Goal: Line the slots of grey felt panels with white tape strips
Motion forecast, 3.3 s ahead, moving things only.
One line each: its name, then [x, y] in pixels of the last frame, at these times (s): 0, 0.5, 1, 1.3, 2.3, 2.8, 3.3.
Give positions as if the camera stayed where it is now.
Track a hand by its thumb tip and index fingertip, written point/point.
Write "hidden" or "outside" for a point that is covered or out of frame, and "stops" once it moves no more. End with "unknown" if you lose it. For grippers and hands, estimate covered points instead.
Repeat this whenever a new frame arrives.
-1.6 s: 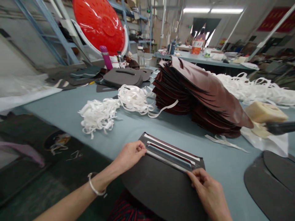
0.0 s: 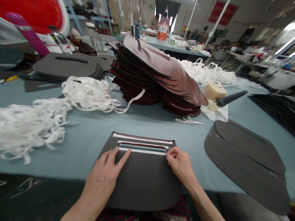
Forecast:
left hand: [111, 164]/[128, 150] [133, 164]/[138, 150] [120, 157]/[121, 148] [117, 156]/[116, 149] [113, 156]/[120, 145] [117, 156]/[122, 144] [130, 163]/[138, 152]
right hand: [169, 155]/[169, 159] [160, 157]/[154, 154] [155, 149]/[153, 153] [154, 149]/[154, 152] [152, 164]/[144, 158] [164, 166]/[160, 167] [162, 167]/[155, 163]

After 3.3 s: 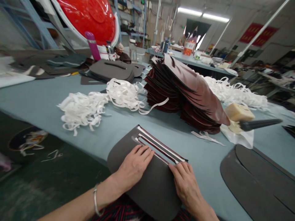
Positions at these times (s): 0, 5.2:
grey felt panel with slot: [258, 187] outside
right hand: [175, 173]/[168, 167] [252, 195]/[242, 190]

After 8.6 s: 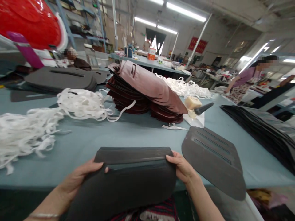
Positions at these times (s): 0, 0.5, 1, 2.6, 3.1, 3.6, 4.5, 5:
grey felt panel with slot: [129, 183] [129, 176] [126, 161] [131, 179] stops
long white tape strip: [123, 110] [123, 110] [123, 110] hidden [137, 119] [132, 158] [137, 154] [138, 153]
left hand: [105, 168]/[110, 159] [98, 176]/[109, 159] [103, 150]/[108, 142] unknown
right hand: [166, 158]/[162, 154] [159, 162]/[155, 154] [159, 150]/[159, 143] unknown

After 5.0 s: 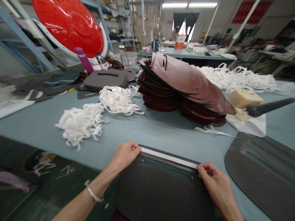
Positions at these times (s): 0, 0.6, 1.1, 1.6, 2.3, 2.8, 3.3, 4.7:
long white tape strip: [169, 158] [176, 158] [173, 157] [170, 167] stops
left hand: [140, 148]/[138, 152] [142, 148]/[138, 149] [145, 165]/[147, 151] [147, 153]/[149, 143] [141, 143]/[140, 134] [147, 142]/[151, 139] [148, 142]/[150, 144] [148, 147]/[152, 146]
right hand: [199, 166]/[200, 172] [202, 167]/[201, 171] [204, 169]/[202, 166] [170, 152]/[173, 154] [156, 143]/[156, 141] [156, 144]/[153, 145] [156, 146]/[152, 145] [200, 175]/[196, 170]

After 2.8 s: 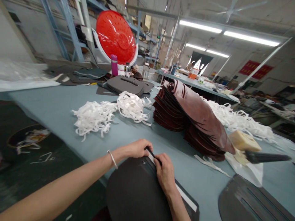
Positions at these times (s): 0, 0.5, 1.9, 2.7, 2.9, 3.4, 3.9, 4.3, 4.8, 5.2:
white tape strip: hidden hidden hidden hidden hidden hidden hidden hidden [101, 128] [122, 145]
left hand: [148, 154]/[152, 153] [150, 156]/[150, 157] [148, 160]/[152, 160] [148, 165]/[155, 161] [150, 166]/[157, 163] [164, 191]/[172, 182] [147, 169]/[154, 167] [127, 153]/[130, 152] [88, 134]/[91, 123] [99, 130]/[105, 123]
right hand: [156, 159]/[153, 159] [155, 162]/[151, 159] [193, 207]/[190, 200] [185, 203]/[178, 193] [194, 215]/[189, 209] [191, 209]/[187, 208] [181, 202]/[181, 205] [158, 165]/[156, 167] [102, 128]/[104, 134] [129, 156]/[134, 159]

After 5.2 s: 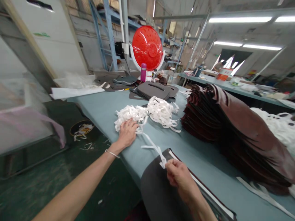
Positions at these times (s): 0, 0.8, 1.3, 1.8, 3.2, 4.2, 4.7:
white tape strip: [158, 150] [226, 196] [215, 195] [280, 218] [212, 198] [220, 199] [212, 195]
thin curled white tape strip: [148, 147] [186, 194] [176, 185] [154, 131] [153, 136] stops
left hand: [135, 132]/[140, 126] [195, 163]/[193, 170] [182, 177]/[182, 180] [158, 131]/[162, 129] [170, 167]/[168, 170] [172, 170]/[171, 170] [163, 176]/[176, 172]
right hand: [165, 164]/[170, 168] [221, 183]/[212, 181] [190, 195]/[186, 194] outside outside outside outside

